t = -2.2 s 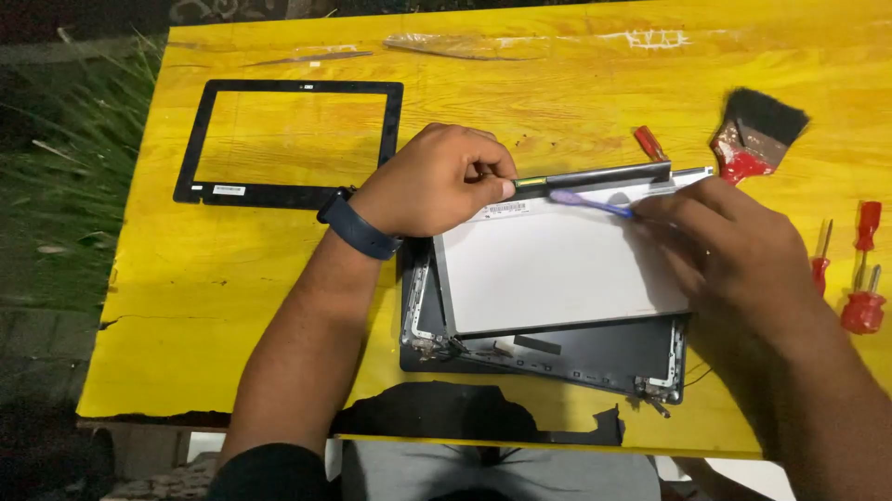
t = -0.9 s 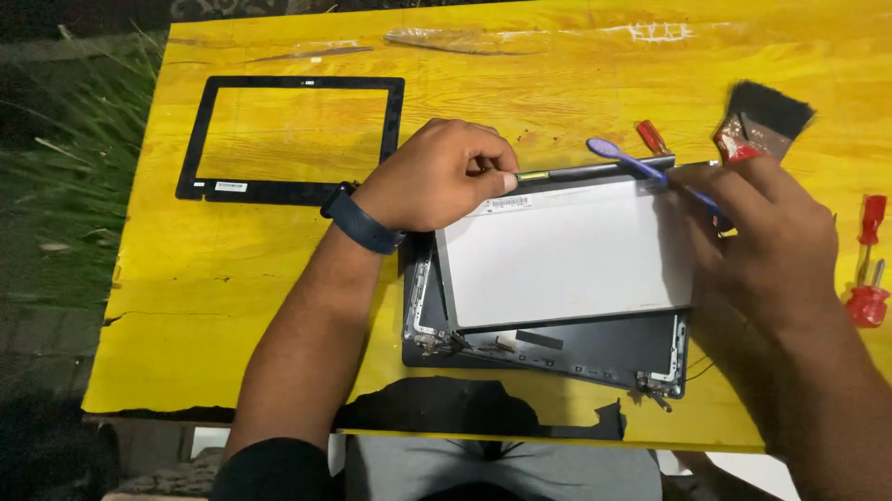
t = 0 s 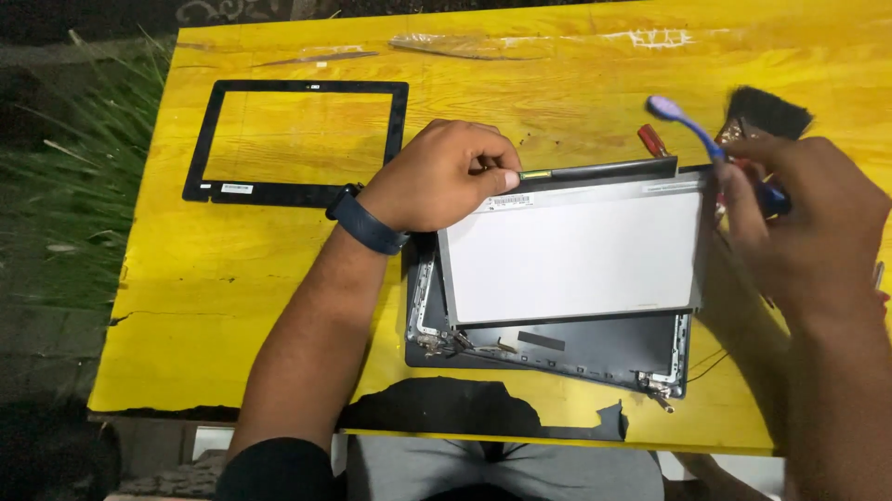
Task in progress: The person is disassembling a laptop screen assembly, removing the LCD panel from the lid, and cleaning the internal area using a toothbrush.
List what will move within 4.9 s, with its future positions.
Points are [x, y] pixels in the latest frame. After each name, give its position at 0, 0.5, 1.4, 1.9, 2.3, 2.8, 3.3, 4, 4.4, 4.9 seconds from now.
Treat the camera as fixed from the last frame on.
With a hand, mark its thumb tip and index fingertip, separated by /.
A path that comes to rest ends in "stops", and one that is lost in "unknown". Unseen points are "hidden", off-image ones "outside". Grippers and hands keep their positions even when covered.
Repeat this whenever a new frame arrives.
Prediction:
laptop LCD panel: [571, 248] [571, 243] [568, 238] [571, 237] [568, 242] [562, 226] [512, 121] [529, 111] [523, 119] [525, 124]
blue toothbrush: [715, 150] [742, 135] [736, 122] [736, 119] [628, 192] [601, 216] [618, 193] [686, 137] [705, 131] [828, 88]
left hand: [516, 176]/[515, 183] [515, 167]/[507, 180] [487, 34]/[482, 5] [464, 207]/[468, 178] [467, 206]/[472, 179] [451, 191]/[459, 168] [385, 166]/[379, 152] [387, 173]/[378, 152] [389, 174]/[380, 153] [398, 174]/[385, 153]
right hand: [723, 170]/[731, 151] [724, 170]/[728, 159] [713, 164]/[707, 177] [721, 163]/[724, 155] [650, 224]/[646, 191] [641, 266]/[626, 212] [647, 243]/[639, 203] [701, 162]/[703, 137] [713, 159]/[720, 131] [814, 128]/[821, 117]

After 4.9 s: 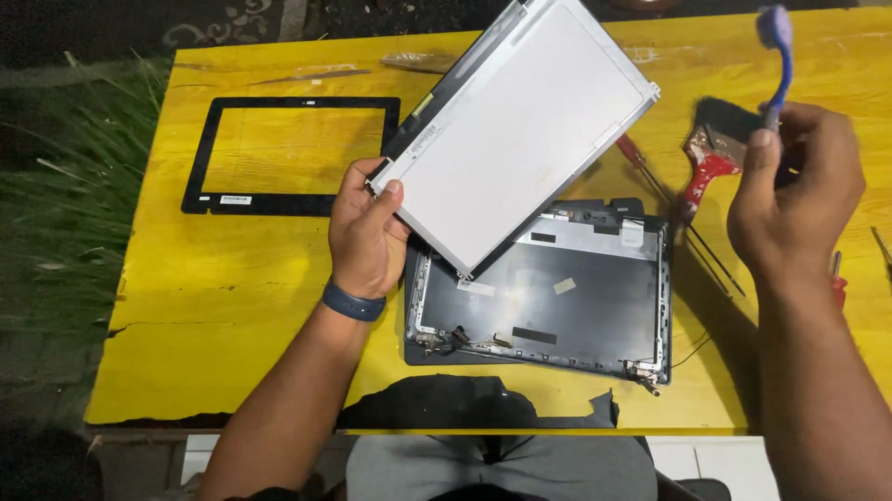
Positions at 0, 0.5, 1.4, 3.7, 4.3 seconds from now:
laptop LCD panel: [513, 135] [531, 163] [579, 153] [762, 63] [615, 65]
blue toothbrush: [778, 97] [724, 118] [769, 117] hidden [760, 5]
left hand: [396, 183]/[383, 164] [401, 182]/[403, 161] [411, 208]/[411, 183] [438, 217]/[436, 184] [437, 219]/[436, 187]
right hand: [768, 133]/[774, 123] [670, 166]/[677, 183] [709, 152]/[711, 166] [885, 57]/[849, 34] [722, 22]/[718, 12]

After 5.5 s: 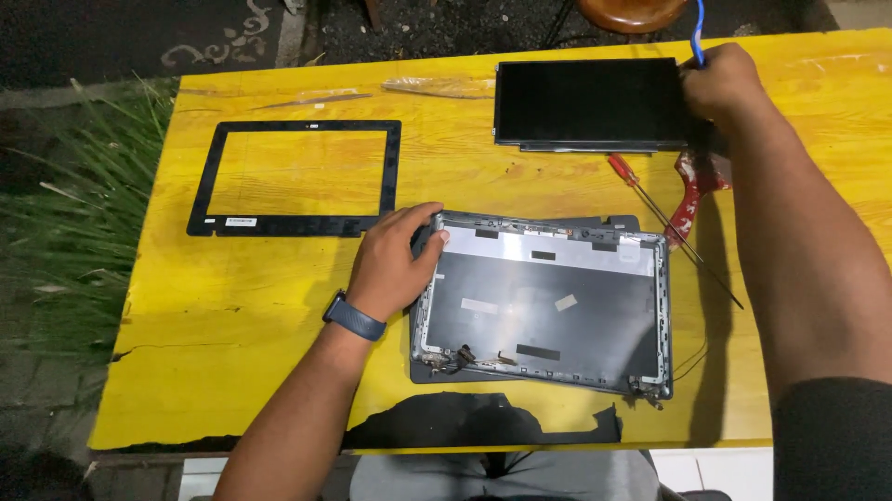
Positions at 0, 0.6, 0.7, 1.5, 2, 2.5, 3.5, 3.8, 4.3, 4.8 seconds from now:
blue toothbrush: [697, 35] [711, 35] [705, 43] [586, 197] [568, 194] [485, 234] [446, 275] [533, 264] [763, 287] [712, 259]
laptop lid back cover: [544, 301] [544, 299] [544, 297] [512, 226] [515, 228] [520, 228] [533, 230] [549, 262] [538, 292] [536, 289]
left hand: [442, 235]/[439, 204] [440, 231]/[437, 200] [438, 229]/[435, 197] [383, 203]/[380, 179] [384, 206]/[383, 181] [385, 208]/[385, 183] [393, 208]/[396, 178] [418, 216]/[426, 192] [408, 232]/[418, 224] [450, 237]/[454, 222]
right hand: [683, 69]/[685, 65] [694, 77]/[685, 63] [683, 74]/[684, 66] [602, 236]/[604, 195] [573, 238]/[576, 199] [516, 271]/[510, 233] [503, 292]/[475, 270] [608, 300]/[577, 266] [775, 312]/[785, 294] [712, 294]/[709, 277]

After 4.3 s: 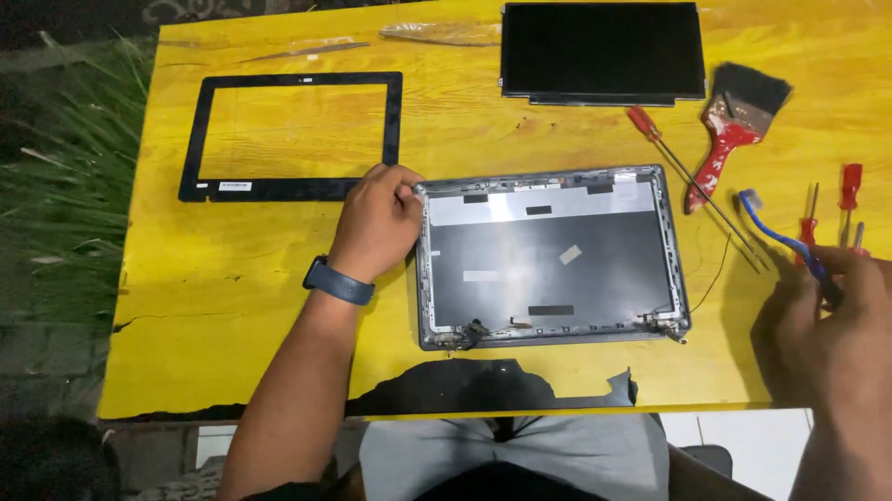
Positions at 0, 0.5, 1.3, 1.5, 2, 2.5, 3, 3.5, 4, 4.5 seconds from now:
blue toothbrush: [794, 246] [742, 218] stops
thin antenna wire: hidden hidden hidden hidden hidden hidden hidden hidden [470, 156] [406, 182]
left hand: [411, 194]/[421, 185] [457, 198]/[460, 181] [500, 177]/[493, 182] [488, 171]/[488, 187] [495, 178]/[489, 188] [482, 184]/[482, 188] [473, 175]/[479, 183] [464, 175]/[474, 182] [469, 158]/[473, 164] [395, 110]/[399, 113]
right hand: [801, 273]/[812, 254] [737, 255]/[734, 237] [585, 190]/[578, 165] stops

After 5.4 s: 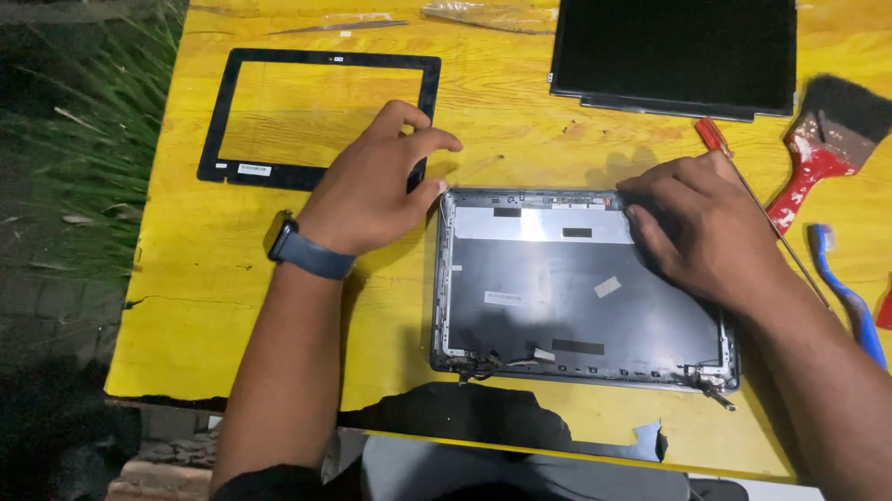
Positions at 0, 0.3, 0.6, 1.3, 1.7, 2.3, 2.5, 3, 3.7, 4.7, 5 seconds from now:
thin antenna wire: [440, 202] [471, 178] [467, 178] [446, 201] [451, 171] [440, 209] [437, 215] [430, 229] [419, 249] [404, 267] [423, 278]
left hand: [442, 182]/[455, 144] [438, 220]/[458, 224] [433, 222]/[443, 223] [412, 205]/[441, 204] [430, 204]/[430, 212] [443, 213]/[419, 224] [429, 220]/[421, 228] [439, 219]/[445, 227] [426, 272]/[428, 257] [424, 278]/[418, 280] [430, 272]/[401, 272]

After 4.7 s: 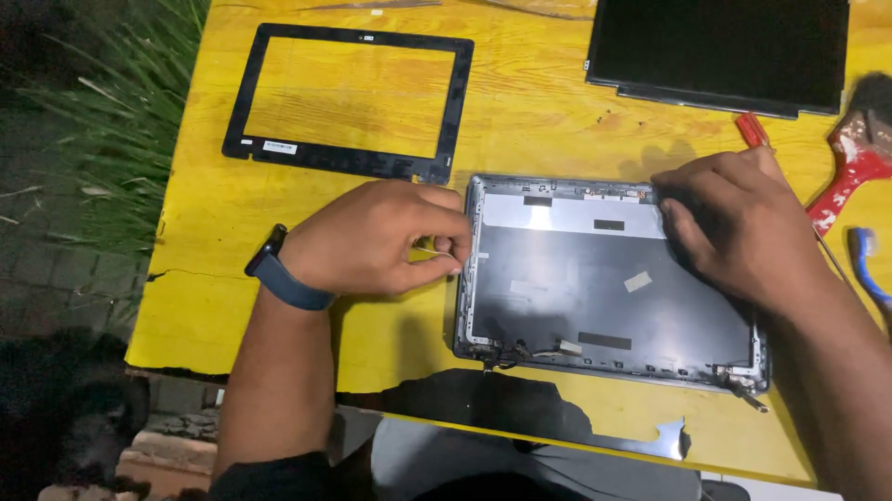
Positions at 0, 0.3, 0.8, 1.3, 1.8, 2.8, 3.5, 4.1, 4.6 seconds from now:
blue toothbrush: [870, 283] [870, 283] [870, 283] [870, 283] [870, 283] [870, 283] [870, 283] [879, 292] [582, 302]
thin antenna wire: [438, 252] [453, 265] [417, 192] [445, 207] [450, 284] [374, 317] [335, 329] stops
left hand: [458, 264]/[452, 266] [460, 259]/[431, 257] [452, 270]/[461, 239] [475, 301]/[462, 299] [464, 303]/[449, 308] [407, 388]/[413, 386] [472, 365]/[467, 346] [466, 367]/[462, 361] [461, 368]/[462, 362]
right hand: [667, 207]/[663, 181] [667, 212]/[662, 182] [664, 209]/[660, 181] [665, 208]/[660, 181] [666, 209]/[661, 183] [669, 211]/[661, 184] outside [833, 311]/[859, 284] [651, 321]/[607, 285]

